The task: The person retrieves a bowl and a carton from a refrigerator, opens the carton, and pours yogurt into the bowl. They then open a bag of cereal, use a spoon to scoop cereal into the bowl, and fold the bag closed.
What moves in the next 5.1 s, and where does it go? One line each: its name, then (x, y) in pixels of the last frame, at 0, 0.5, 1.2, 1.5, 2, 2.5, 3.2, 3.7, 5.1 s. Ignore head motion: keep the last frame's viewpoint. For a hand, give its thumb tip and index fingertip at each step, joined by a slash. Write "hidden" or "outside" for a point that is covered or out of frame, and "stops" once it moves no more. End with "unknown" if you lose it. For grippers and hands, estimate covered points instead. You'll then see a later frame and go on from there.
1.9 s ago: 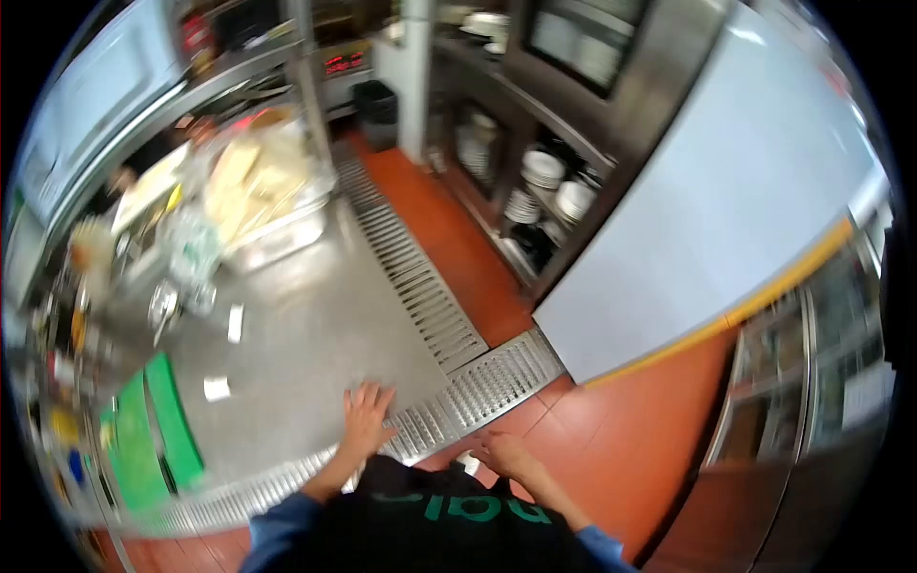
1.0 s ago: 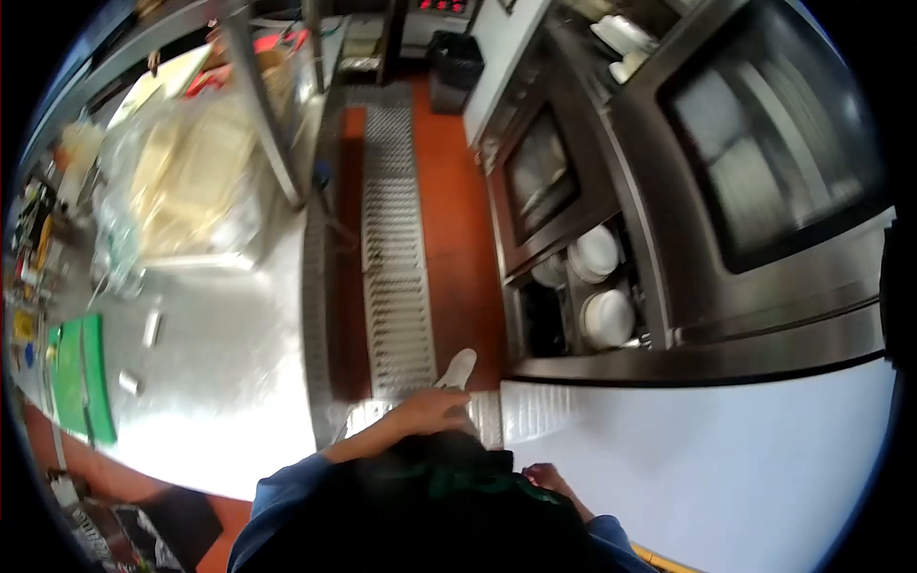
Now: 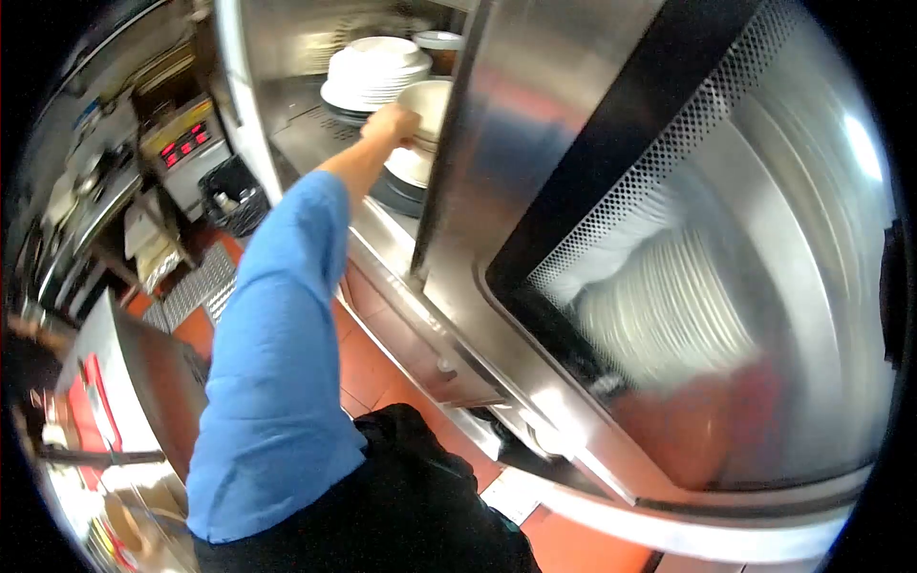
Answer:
cream ceramic bowl: (427, 110) (306, 79) outside outside outside stops
left hand: (422, 116)/(409, 132) (261, 96)/(263, 79) outside outside outside outside outside unknown
right hand: (502, 484)/(498, 494) (444, 541)/(442, 548) outside outside unknown

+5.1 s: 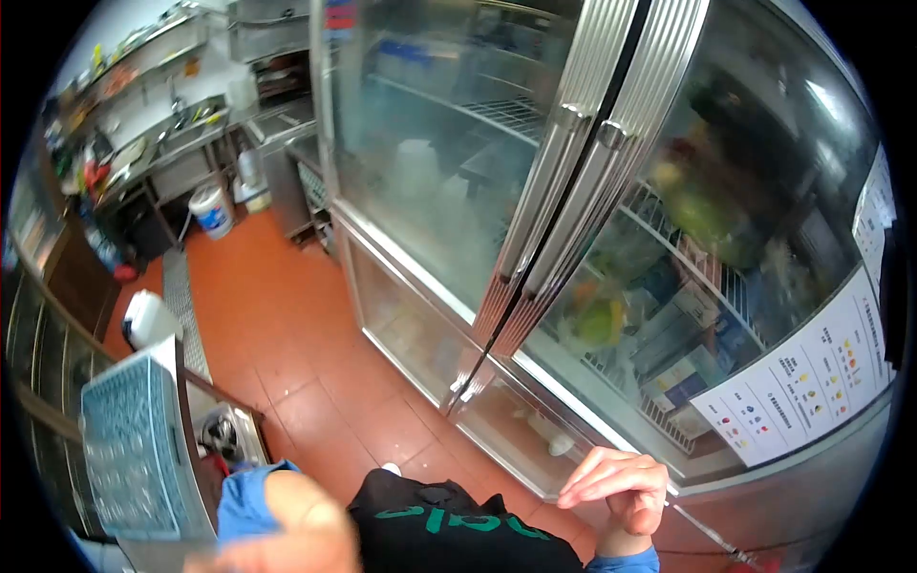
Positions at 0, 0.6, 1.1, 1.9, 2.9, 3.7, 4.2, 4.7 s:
blue and white yogurt carton: hidden hidden hidden (460, 31) (461, 16) outside hidden hidden
glass refrigerator door: (437, 150) (397, 149) (212, 174) (227, 178) (217, 175) hidden hidden hidden
left hand: outside (357, 310)/(386, 282) (111, 310)/(109, 301) (110, 282)/(109, 271) (118, 330)/(112, 325) (520, 419)/(505, 419) unknown
right hand: (640, 530)/(577, 487) (486, 436)/(470, 418) (475, 17)/(481, 19) (450, 46)/(442, 35) (488, 1)/(478, 8) outside unknown

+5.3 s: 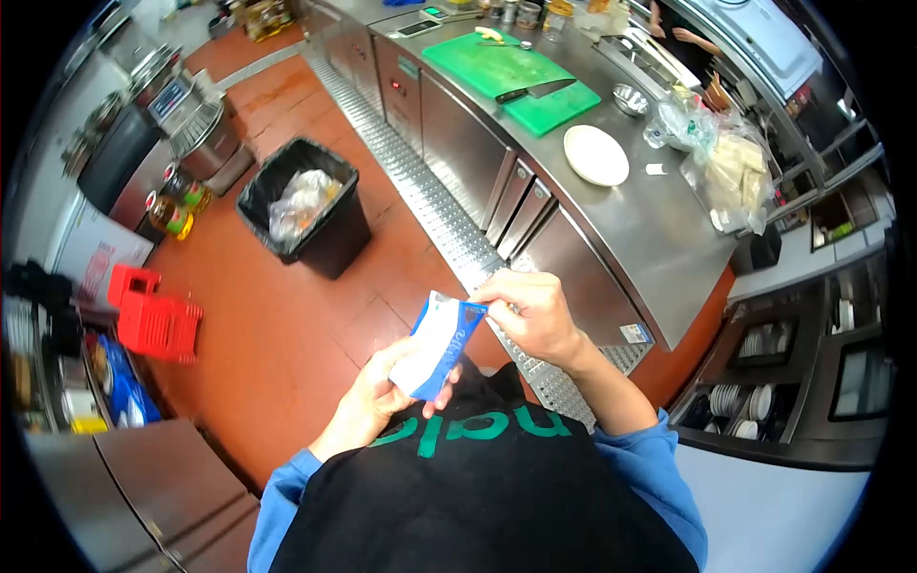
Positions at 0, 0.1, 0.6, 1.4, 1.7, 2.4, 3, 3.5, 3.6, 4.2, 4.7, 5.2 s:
blue and white yogurt carton: (437, 345) (430, 288) (450, 70) (483, 47) (482, 50) (482, 46) (482, 46) (489, 41) (488, 40) stops
left hand: (414, 332)/(457, 347) (408, 274)/(452, 295) (458, 79)/(448, 60) (478, 48)/(476, 48) (480, 49)/(477, 52) (483, 40)/(475, 43) (483, 39)/(475, 39) (483, 39)/(477, 38) (482, 38)/(481, 35) (480, 37)/(494, 28) (485, 38)/(494, 34) (495, 33)/(499, 36)
right hand: (493, 307)/(474, 287) (492, 252)/(473, 236) (486, 55)/(476, 62) (474, 48)/(489, 38) (472, 48)/(489, 41) (472, 49)/(488, 43) (474, 54)/(489, 44) (480, 41)/(498, 37) (481, 42)/(497, 36) (483, 39)/(496, 37) (491, 40)/(497, 39) (508, 31)/(507, 36)

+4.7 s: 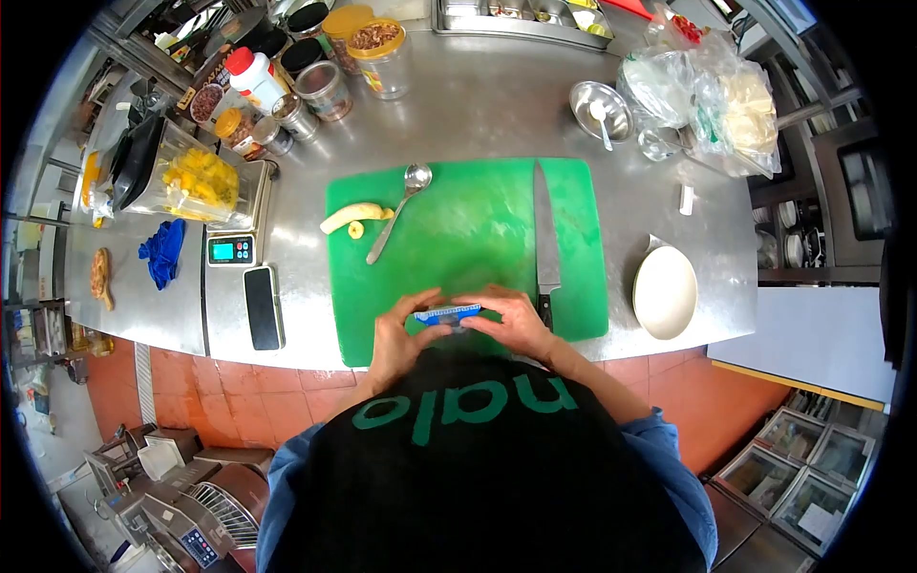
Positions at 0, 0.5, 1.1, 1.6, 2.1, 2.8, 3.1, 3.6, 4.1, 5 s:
blue and white yogurt carton: (447, 318) (456, 318) (439, 306) (463, 322) (468, 333) (472, 340) (450, 338) (431, 336) (390, 373) (484, 560)
black-handled chef's knife: (546, 251) (546, 251) (544, 258) (445, 284) (429, 295) (464, 306) (493, 319) (547, 259) (559, 227) (559, 227)
left hand: (446, 324)/(441, 296) (445, 299)/(445, 284) (438, 269)/(452, 280) (460, 284)/(481, 292) (478, 298)/(492, 307) (485, 324)/(492, 320) (475, 325)/(480, 318) (445, 337)/(462, 315) (388, 402)/(413, 363) (504, 562)/(490, 541)
right hand: (464, 325)/(456, 301) (473, 288)/(477, 294) (537, 300)/(557, 276) (513, 328)/(520, 293) (515, 322)/(513, 289) (527, 325)/(523, 300) (540, 340)/(533, 316) (561, 309)/(568, 288) (519, 229)/(525, 220) (436, 505)/(426, 503)

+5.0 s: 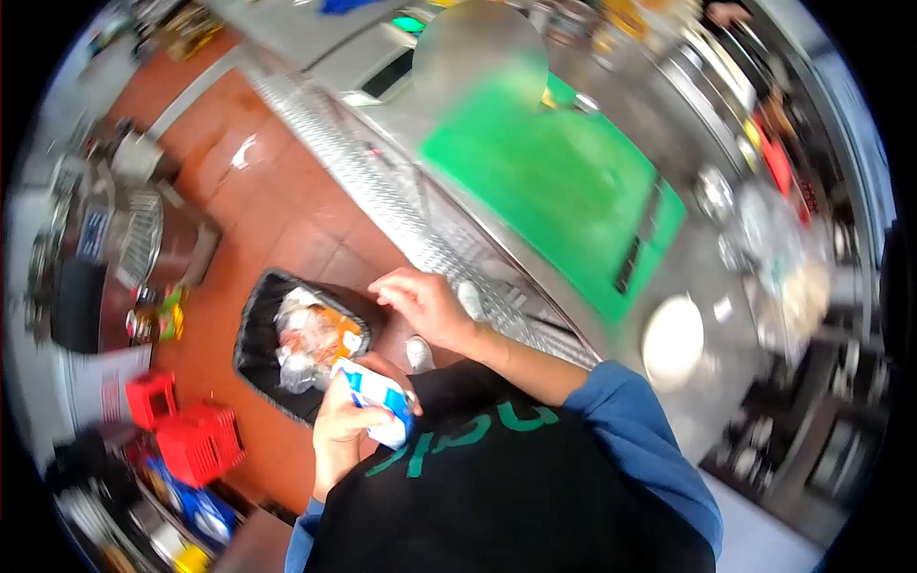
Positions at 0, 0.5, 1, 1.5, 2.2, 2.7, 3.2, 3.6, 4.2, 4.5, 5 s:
blue and white yogurt carton: (374, 401) (689, 344) (691, 378) (684, 378) (681, 374) (679, 365) (679, 365) (677, 369) (694, 368) (693, 368) (701, 360)
left hand: (396, 422)/(402, 385) (689, 347)/(680, 326) (683, 359)/(684, 374) (684, 355)/(677, 386) (679, 355)/(673, 380) (680, 348)/(675, 372) (679, 347)/(676, 372) (679, 351)/(675, 373) (694, 382)/(697, 370) (692, 377)/(690, 375) (693, 371)/(689, 372)
right hand: (384, 301)/(374, 292) (663, 363)/(701, 330) (709, 362)/(704, 359) (697, 359)/(690, 361) (727, 341)/(713, 351) (704, 311)/(698, 314) (713, 309)/(708, 313) (712, 349)/(703, 359) (700, 358)/(689, 359) (704, 358)/(690, 359) (708, 373)/(700, 363)

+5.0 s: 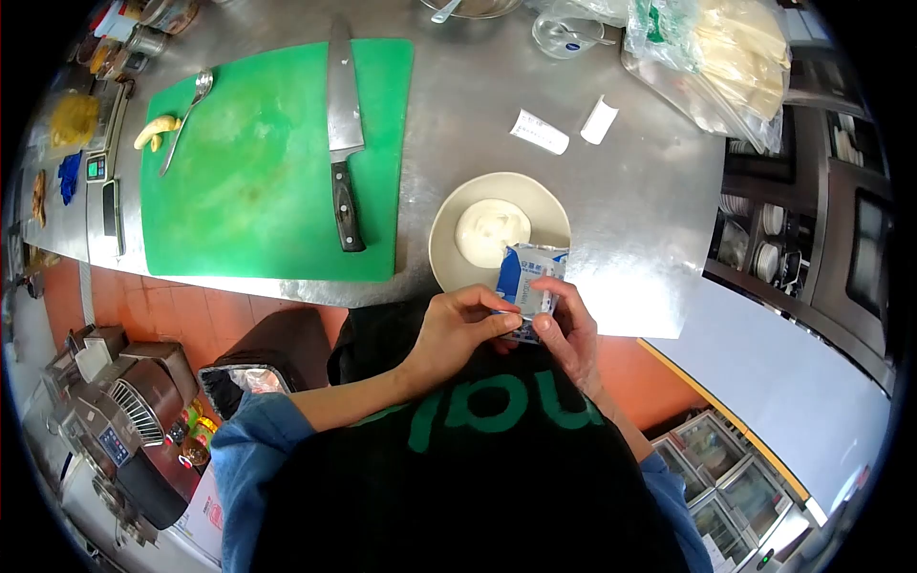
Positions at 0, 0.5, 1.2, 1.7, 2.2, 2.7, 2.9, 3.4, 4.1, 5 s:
blue and white yogurt carton: (530, 288) (529, 290) (537, 291) (526, 288) (526, 294) (518, 304) (518, 307) (522, 314) (520, 316) (528, 300)
left hand: (514, 319)/(512, 318) (518, 315)/(515, 313) (521, 298)/(528, 301) (513, 293)/(514, 302) (512, 303)/(510, 308) (521, 302)/(525, 313) (518, 288)/(526, 312) (524, 302)/(528, 315) (521, 306)/(520, 314) (513, 307)/(510, 306)
right hand: (539, 319)/(536, 286) (536, 308)/(535, 311) (535, 309)/(533, 309) (534, 310)/(559, 279) (535, 303)/(518, 312) (525, 311)/(518, 309) (522, 318)/(516, 311) (527, 303)/(545, 262) (519, 290)/(530, 305) (541, 262)/(542, 281)

